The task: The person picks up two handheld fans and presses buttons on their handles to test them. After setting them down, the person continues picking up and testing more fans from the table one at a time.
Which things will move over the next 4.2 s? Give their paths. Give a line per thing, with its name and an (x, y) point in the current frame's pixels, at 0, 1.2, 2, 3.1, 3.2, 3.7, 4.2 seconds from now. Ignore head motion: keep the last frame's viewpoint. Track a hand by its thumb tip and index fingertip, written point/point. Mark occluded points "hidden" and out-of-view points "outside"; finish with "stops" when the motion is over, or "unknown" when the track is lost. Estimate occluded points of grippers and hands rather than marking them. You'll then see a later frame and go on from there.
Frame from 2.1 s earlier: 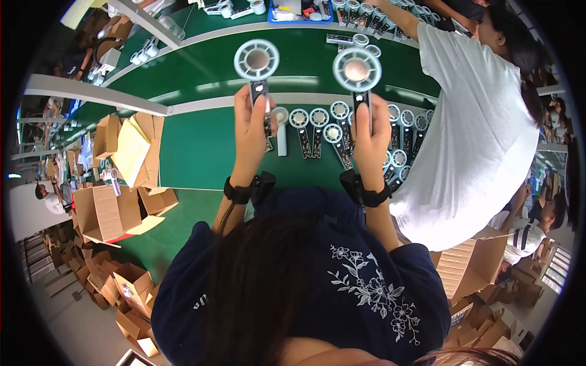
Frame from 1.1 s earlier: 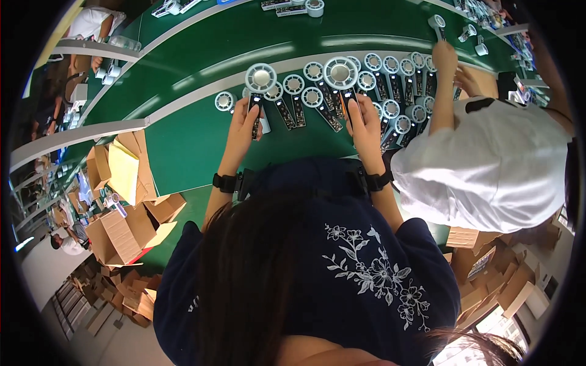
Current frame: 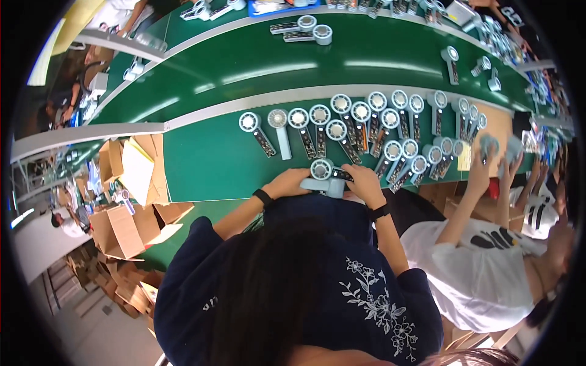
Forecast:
light blue handheld fan: (325, 186) (324, 197) (427, 117) hidden hidden hidden hidden
light blue handheld fan: (330, 171) (329, 182) (454, 160) hidden hidden hidden hidden
light blue handheld fan: (451, 62) (451, 62) (451, 62) (410, 47) (404, 48) (401, 41) (266, 122)
light blue handheld fan: (481, 66) (481, 66) (481, 66) (458, 51) (452, 52) (448, 28) (297, 113)
left hand: (310, 191)/(315, 177) (302, 199)/(306, 194) (428, 131)/(426, 145) (407, 65)/(393, 58) (407, 66)/(392, 58) (388, 68)/(384, 70) (282, 139)/(283, 121)
right hand: (347, 181)/(346, 169) (348, 193)/(349, 178) (443, 167)/(441, 170) (441, 57)/(445, 65) (437, 55)/(443, 64) (439, 57)/(427, 60) (344, 129)/(328, 131)

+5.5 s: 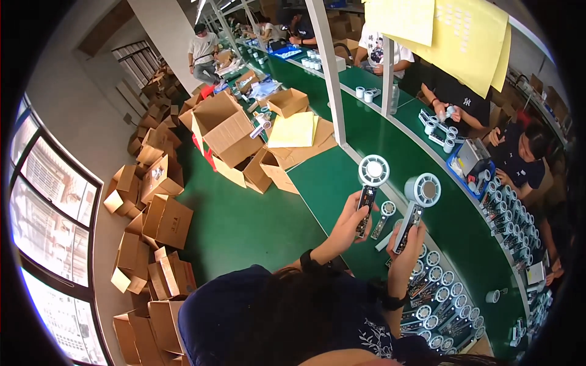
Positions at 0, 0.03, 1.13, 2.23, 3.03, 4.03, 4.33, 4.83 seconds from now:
light blue handheld fan: (370, 186) (372, 185) (393, 182) (415, 201) (412, 204) (408, 202) stops
light blue handheld fan: (418, 205) (419, 204) (432, 212) (437, 217) (436, 223) stops
left hand: (364, 206)/(367, 190) (365, 205)/(369, 190) (387, 200)/(390, 188) (409, 207)/(415, 203) (405, 211)/(413, 206) (407, 211)/(413, 210) (407, 213)/(413, 208) (406, 208)/(412, 214)
right hand: (417, 224)/(409, 218) (418, 225)/(411, 218) (430, 233)/(423, 230) (430, 232)/(426, 227) (428, 237)/(424, 232) (431, 239)/(427, 232) unknown

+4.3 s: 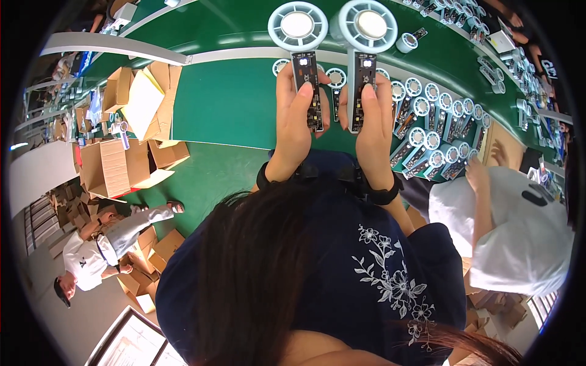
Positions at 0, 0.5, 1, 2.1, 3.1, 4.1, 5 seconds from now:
light blue handheld fan: (302, 55) (295, 55) (298, 58) (430, 98) (439, 134) (453, 141) hidden
light blue handheld fan: (363, 54) (360, 54) (366, 64) (451, 140) (456, 143) (469, 147) hidden
light blue handheld fan: (411, 39) (411, 39) (411, 39) (411, 39) (411, 39) (327, 19) (397, 32)
light blue handheld fan: hidden hidden hidden (508, 97) (508, 97) (498, 98) (415, 62)
left hand: (305, 82)/(308, 65) (297, 79)/(314, 74) (305, 76)/(315, 72) (449, 107)/(446, 112) (471, 138)/(465, 131) (316, 11)/(326, 30) (356, 65)/(363, 64)

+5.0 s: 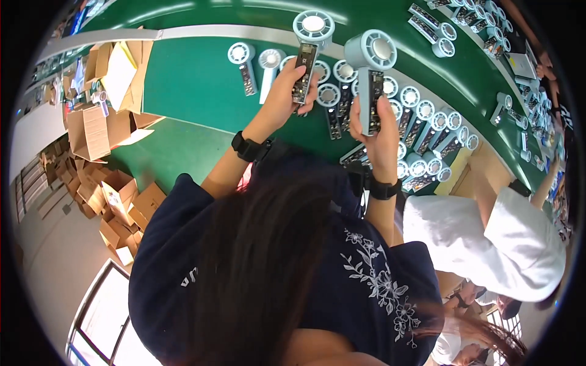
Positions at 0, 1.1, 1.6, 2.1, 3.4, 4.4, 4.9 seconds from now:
light blue handheld fan: (309, 48) (223, 69) (234, 96) (294, 93) (240, 76) (217, 95) (257, 68)
light blue handheld fan: (372, 71) (316, 87) (320, 117) (354, 120) (335, 93) (294, 96) (334, 102)
left hand: (300, 64)/(313, 62) (245, 81)/(271, 68) (252, 102)/(278, 90) (270, 84)/(292, 82) (255, 84)/(276, 81) (242, 89)/(256, 78) (270, 70)/(283, 66)
right hand: (386, 97)/(363, 106) (323, 123)/(317, 98) (324, 146)/(315, 123) (327, 138)/(334, 112) (332, 117)/(332, 96) (308, 112)/(300, 105) (336, 117)/(326, 111)

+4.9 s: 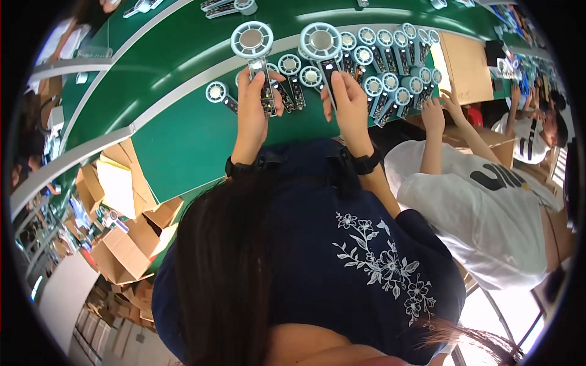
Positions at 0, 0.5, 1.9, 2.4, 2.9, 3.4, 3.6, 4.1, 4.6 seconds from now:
light blue handheld fan: (256, 61) (252, 68) (405, 96) (409, 93) hidden hidden hidden hidden hidden
light blue handheld fan: (326, 61) (360, 79) (419, 101) (410, 102) hidden hidden hidden hidden hidden
light blue handheld fan: outside outside outside outside outside outside outside outside (276, 58)
light blue handheld fan: (462, 7) (462, 7) (462, 7) (462, 7) (462, 7) outside outside (339, 34) (335, 47)
left hand: (259, 72)/(265, 66) (253, 79)/(259, 75) (431, 112)/(416, 109) (413, 105)/(412, 103) (297, 6)/(281, 7) (287, 9)/(293, 16) (278, 24)/(287, 27) (276, 60)/(280, 52) (284, 83)/(283, 64)
right hand: (335, 75)/(323, 79) (366, 93)/(349, 105) (424, 118)/(422, 116) (415, 106)/(421, 102) outside outside (325, 2)/(319, 5) (349, 51)/(334, 45) (344, 74)/(326, 66)

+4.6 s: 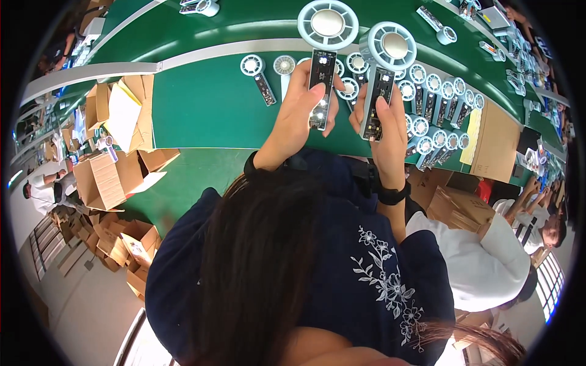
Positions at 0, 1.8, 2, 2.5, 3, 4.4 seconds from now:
light blue handheld fan: (324, 51) (321, 62) (323, 59) (322, 62) (328, 64) (217, 62)
light blue handheld fan: (385, 70) (384, 79) (383, 78) (384, 79) (385, 81) (469, 103)
left hand: (321, 82)/(328, 64) (317, 92)/(327, 76) (317, 88)/(328, 72) (318, 90)/(328, 76) (325, 83)/(334, 77) (216, 72)/(222, 73)
right hand: (382, 99)/(368, 83) (377, 109)/(371, 86) (381, 108)/(367, 90) (384, 106)/(368, 91) (387, 101)/(370, 94) (468, 107)/(458, 108)

